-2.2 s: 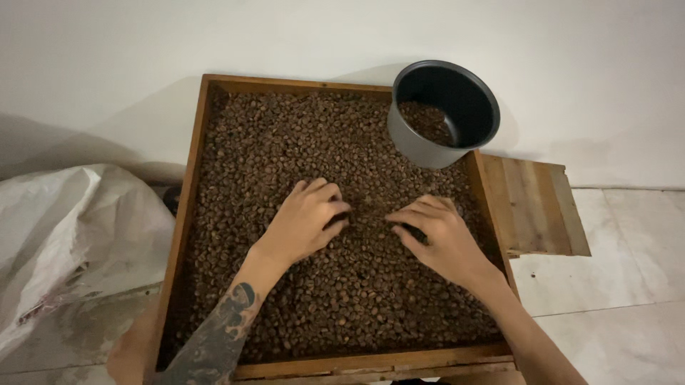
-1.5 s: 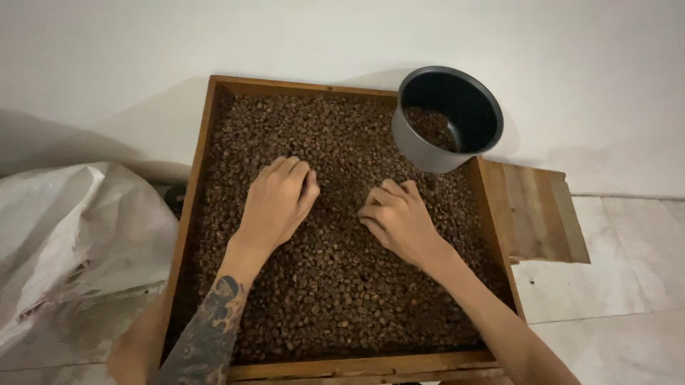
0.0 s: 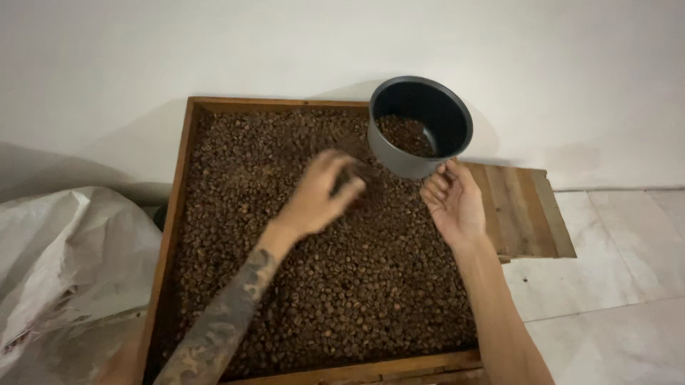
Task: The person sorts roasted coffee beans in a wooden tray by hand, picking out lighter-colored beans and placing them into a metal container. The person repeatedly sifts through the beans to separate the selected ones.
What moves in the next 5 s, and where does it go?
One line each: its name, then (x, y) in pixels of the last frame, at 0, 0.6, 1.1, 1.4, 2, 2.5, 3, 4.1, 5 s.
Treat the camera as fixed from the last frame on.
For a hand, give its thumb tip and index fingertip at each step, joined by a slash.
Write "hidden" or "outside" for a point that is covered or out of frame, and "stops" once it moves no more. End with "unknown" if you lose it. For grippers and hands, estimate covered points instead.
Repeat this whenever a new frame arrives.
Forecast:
left hand: (365, 186)/(357, 163) (327, 136)/(330, 126) (373, 164)/(370, 155) (395, 260)/(395, 235) (312, 234)/(309, 222) (280, 186)/(281, 175) (305, 127)/(309, 120) (414, 305)/(424, 266) (294, 201)/(299, 176)
right hand: (447, 163)/(442, 172) (451, 161)/(445, 169) (447, 163)/(440, 171) (447, 162)/(441, 171) (356, 169)/(351, 167) (334, 131)/(334, 134) (332, 136)/(332, 132) (451, 176)/(443, 179) (439, 183)/(425, 188)

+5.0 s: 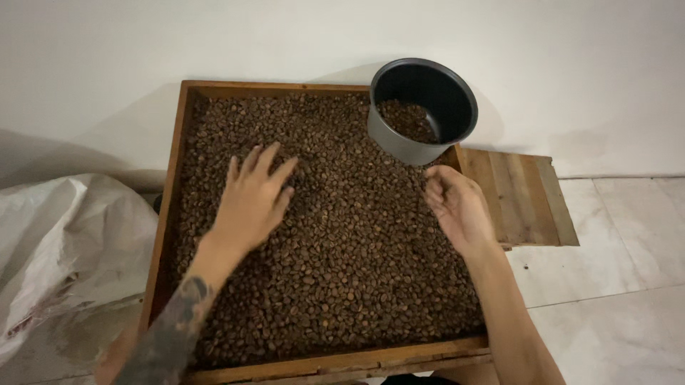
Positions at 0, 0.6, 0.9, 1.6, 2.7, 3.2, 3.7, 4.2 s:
left hand: (290, 189)/(295, 162) (304, 210)/(300, 186) (303, 210)/(305, 183) (306, 210)/(310, 183) (318, 220)/(326, 187) (286, 178)/(287, 161) (284, 186)/(286, 163) (280, 195)/(279, 182)
right hand: (440, 170)/(425, 175) (382, 238)/(373, 226) (380, 222)/(391, 237) (380, 237)/(373, 231) (417, 185)/(406, 197) (303, 319)/(324, 278) (341, 187)/(355, 187) (325, 258)/(324, 253)

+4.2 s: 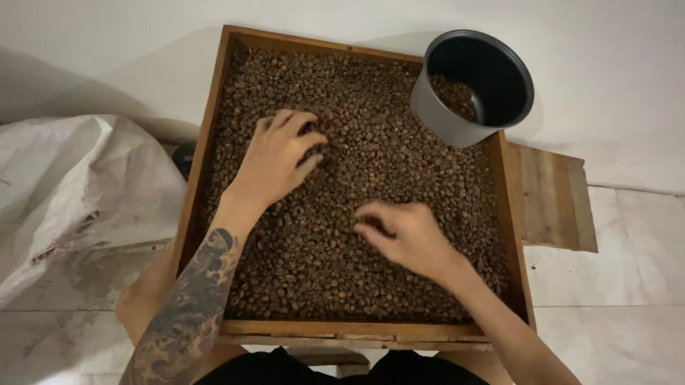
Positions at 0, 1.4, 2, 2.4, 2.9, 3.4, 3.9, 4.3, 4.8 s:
pile of roasted coffee beans: (355, 186) (354, 185) (349, 188) (349, 187) (349, 188) (349, 185) (347, 189) (340, 192) (345, 190)
left hand: (319, 157)/(319, 144) (327, 174)/(330, 141) (414, 256)/(410, 198) (355, 274)/(357, 237) (335, 148)/(337, 133) (289, 84)/(346, 83) (325, 124)/(309, 143) (316, 113)/(300, 133) (305, 118)/(304, 121)
right hand: (361, 227)/(360, 221) (421, 168)/(433, 191) (466, 153)/(469, 181) (460, 156)/(467, 181) (457, 155)/(464, 180) (460, 156)/(462, 172) (486, 52)/(486, 51) (370, 279)/(355, 249) (320, 205)/(325, 179)

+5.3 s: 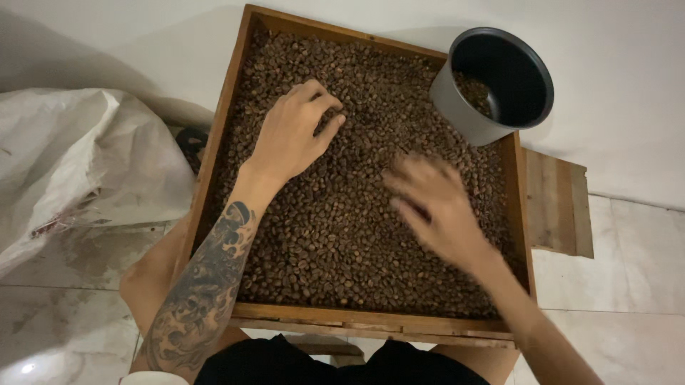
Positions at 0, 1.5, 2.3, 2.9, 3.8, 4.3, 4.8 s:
left hand: (338, 116)/(337, 111) (339, 124)/(337, 116) (336, 125)/(337, 113) (334, 124)/(337, 113) (333, 122)/(334, 113) (396, 131)/(364, 98) (455, 269)/(453, 224)
right hand: (393, 203)/(383, 176) (339, 277)/(325, 277) (335, 282)/(323, 280) (370, 255)/(357, 252) (390, 232)/(371, 235) (485, 169)/(480, 182) (521, 168)/(521, 183)

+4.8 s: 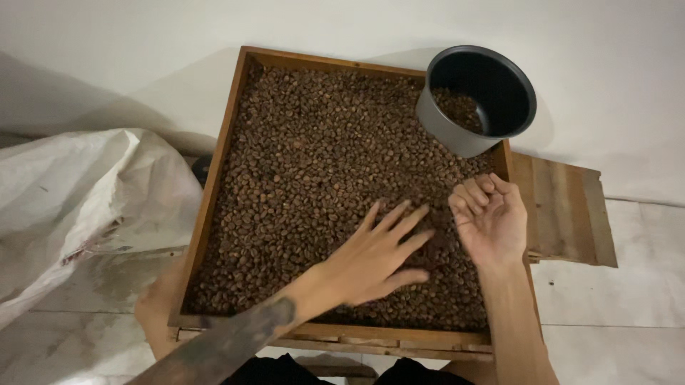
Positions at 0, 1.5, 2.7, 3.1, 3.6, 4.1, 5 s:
left hand: (430, 278)/(431, 235) (380, 298)/(395, 251) (443, 324)/(462, 298) (415, 237)/(426, 208) (344, 201)/(352, 175) (413, 243)/(423, 229) (422, 242)/(421, 233)
right hand: (494, 176)/(495, 191) (490, 181)/(491, 195) (491, 179)/(490, 190) (503, 177)/(499, 187) (502, 175)/(500, 189) (446, 241)/(442, 238) (433, 252)/(433, 249)

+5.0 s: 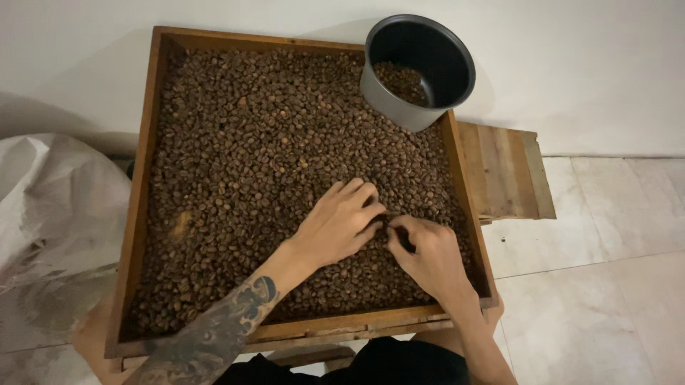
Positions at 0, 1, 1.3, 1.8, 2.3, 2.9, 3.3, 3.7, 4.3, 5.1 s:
left hand: (378, 223)/(376, 214) (408, 238)/(411, 226) (409, 295)/(420, 278) (353, 196)/(350, 180) (271, 152)/(271, 138) (379, 264)/(387, 254) (343, 215)/(344, 207) (306, 176)/(301, 173) (300, 167)/(303, 162) (316, 251)/(289, 257)
right hand: (390, 231)/(390, 229) (453, 196)/(436, 196) (466, 209)/(458, 210) (462, 208)/(455, 212) (433, 229)/(422, 239) (421, 264)/(415, 260) (432, 257)/(423, 248) (420, 255)/(410, 248) (379, 221)/(374, 217) (400, 175)/(398, 174)

